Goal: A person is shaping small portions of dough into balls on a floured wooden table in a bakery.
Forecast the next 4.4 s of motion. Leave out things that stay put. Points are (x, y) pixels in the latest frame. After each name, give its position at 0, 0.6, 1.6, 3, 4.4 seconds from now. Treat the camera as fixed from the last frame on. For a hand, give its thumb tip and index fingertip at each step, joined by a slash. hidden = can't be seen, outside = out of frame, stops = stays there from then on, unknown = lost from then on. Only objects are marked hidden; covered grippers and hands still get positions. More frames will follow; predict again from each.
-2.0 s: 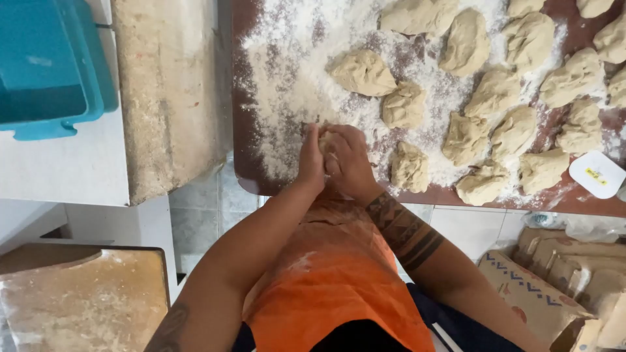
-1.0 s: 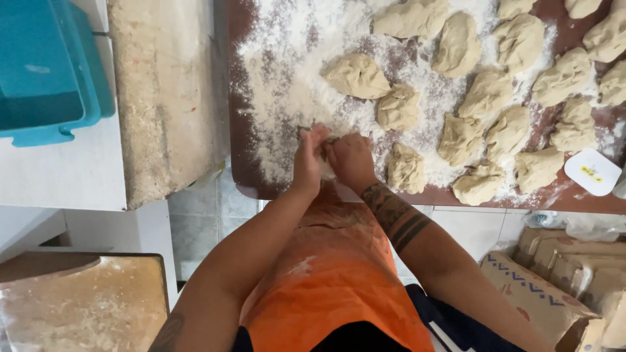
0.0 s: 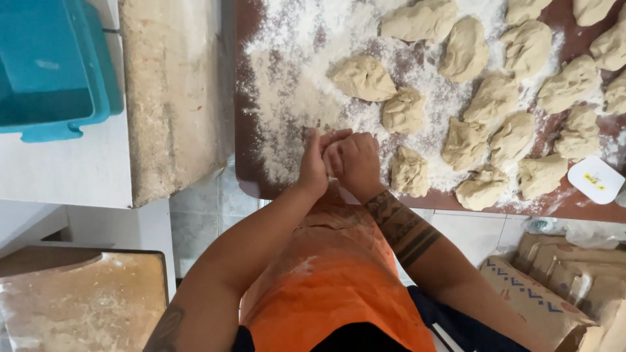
dough portion: (333, 156) (328, 152) (307, 152) outside outside
dough portion: (363, 78) (363, 78) (363, 78) (377, 81) (330, 155)
left hand: (308, 128)/(346, 128) (305, 127)/(332, 128) (299, 135)/(299, 138) (369, 113)/(386, 71) (310, 129)/(306, 126)
right hand: (331, 150)/(343, 152) (322, 156)/(332, 154) (338, 153)/(341, 138) (414, 163)/(413, 159) (340, 176)/(339, 159)

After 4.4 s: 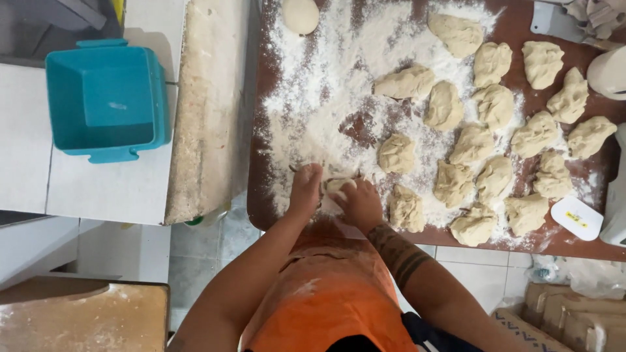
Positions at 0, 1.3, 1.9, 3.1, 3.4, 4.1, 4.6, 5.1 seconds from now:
left hand: (320, 163)/(315, 163) (335, 163)/(333, 163) (318, 163)/(321, 167) (323, 171)/(340, 174) (325, 166)/(349, 168) (319, 155)/(341, 158) (323, 157)/(347, 156) (323, 158)/(338, 161)
right hand: (344, 211)/(343, 195) (340, 190)/(344, 184) (341, 182)/(347, 182) (336, 181)/(343, 174) (338, 179)/(344, 183) (330, 182)/(337, 174) (346, 173)/(351, 181) (337, 183)/(346, 188)

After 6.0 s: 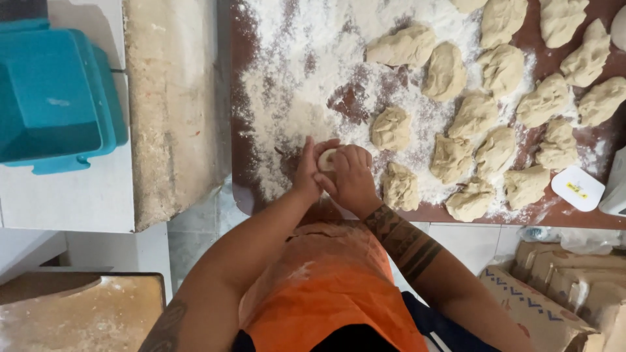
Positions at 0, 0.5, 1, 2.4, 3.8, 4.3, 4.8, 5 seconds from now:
dough portion: (330, 162) (328, 173) (312, 169) (267, 28) stops
dough portion: (402, 47) (402, 47) (402, 47) (397, 44) (330, 165) (334, 166) (338, 169) (333, 158)
left hand: (308, 137)/(337, 139) (305, 146)/(338, 148) (308, 151)/(308, 148) (286, 94)/(286, 91) (330, 145)/(330, 148) (323, 145)/(323, 146) (334, 145)/(330, 137) (328, 135)/(321, 135)
right hand: (317, 173)/(331, 162) (324, 168)/(335, 170) (345, 164)/(344, 151) (404, 61)/(419, 25) (347, 149)/(347, 149) (355, 146)/(341, 133) (336, 144)/(332, 160) (348, 143)/(337, 134)

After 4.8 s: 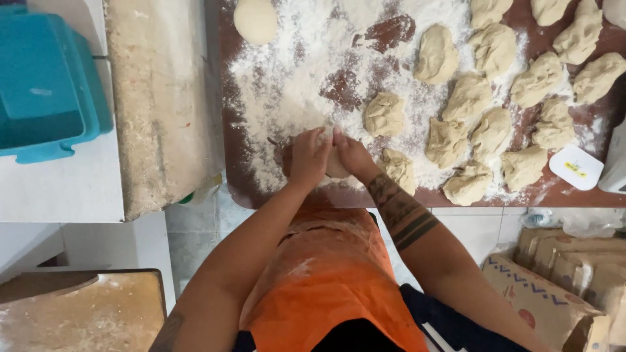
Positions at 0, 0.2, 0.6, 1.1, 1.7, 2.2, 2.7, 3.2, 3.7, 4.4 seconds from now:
dough portion: (334, 159) (329, 148) (337, 159) (333, 158) (330, 155) (326, 158) (323, 164) stops
left hand: (328, 134)/(324, 127) (321, 124)/(315, 126) (333, 139)/(335, 155) (321, 132)/(320, 132) (320, 134)/(319, 127) (299, 130)/(303, 133) (285, 134)/(319, 127) (300, 135)/(325, 127) (300, 133)/(320, 133) (305, 136)/(323, 134)
right hand: (330, 133)/(327, 151) (341, 130)/(331, 122) (337, 140)/(333, 146) (330, 153)/(341, 151) (331, 146)/(337, 151) (325, 154)/(334, 147) (320, 157)/(328, 155) (329, 149)/(337, 152) (323, 158)/(327, 162) (324, 155)/(334, 159)

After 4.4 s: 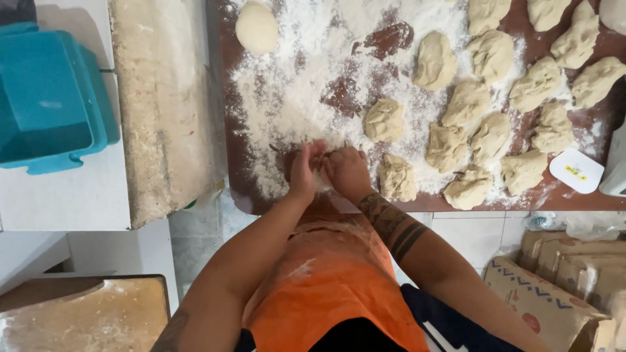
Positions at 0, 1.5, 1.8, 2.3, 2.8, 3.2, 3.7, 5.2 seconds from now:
dough portion: (324, 170) (325, 166) (329, 164) (323, 167) (271, 116) (257, 81) stops
dough portion: (384, 120) (384, 120) (384, 120) (384, 120) (384, 120) (385, 119) (350, 142) (335, 161)
left hand: (304, 143)/(322, 140) (304, 136)/(328, 132) (304, 136)/(339, 130) (302, 135)/(328, 137) (262, 96)/(256, 95) (251, 68)/(225, 56) (329, 127)/(322, 115) (320, 137)/(324, 143)
right hand: (323, 161)/(333, 165) (322, 166)/(332, 165) (327, 151)/(337, 155) (326, 166)/(335, 166) (344, 169)/(354, 145) (383, 144)/(402, 110) (350, 126)/(342, 120) (348, 148)/(337, 139)

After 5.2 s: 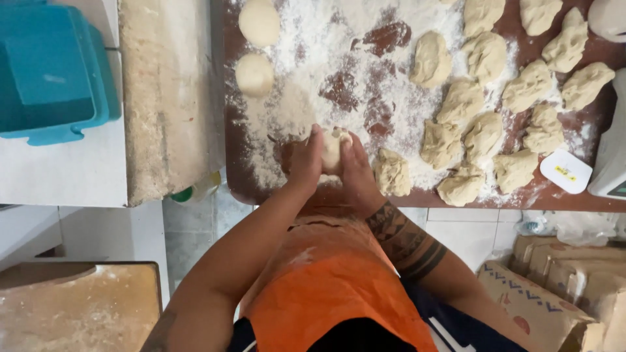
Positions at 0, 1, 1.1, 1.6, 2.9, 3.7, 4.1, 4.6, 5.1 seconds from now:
dough portion: (333, 150) (331, 159) (330, 160) (334, 149) (327, 156) (327, 156) (332, 159) (331, 157) (329, 163)
left hand: (319, 122)/(322, 133) (315, 136)/(315, 147) (322, 139)/(320, 142) (325, 130)/(319, 131) (313, 132)/(316, 138) (310, 128)/(337, 127) (312, 131)/(330, 132) (315, 137)/(332, 129) (307, 134)/(331, 130)
right hand: (346, 135)/(336, 128) (333, 154)/(340, 150) (329, 154)/(336, 150) (333, 145)/(337, 134) (322, 160)/(335, 150) (319, 150)/(324, 140) (332, 156)/(333, 156) (320, 155)/(328, 143) (327, 151)/(335, 149)

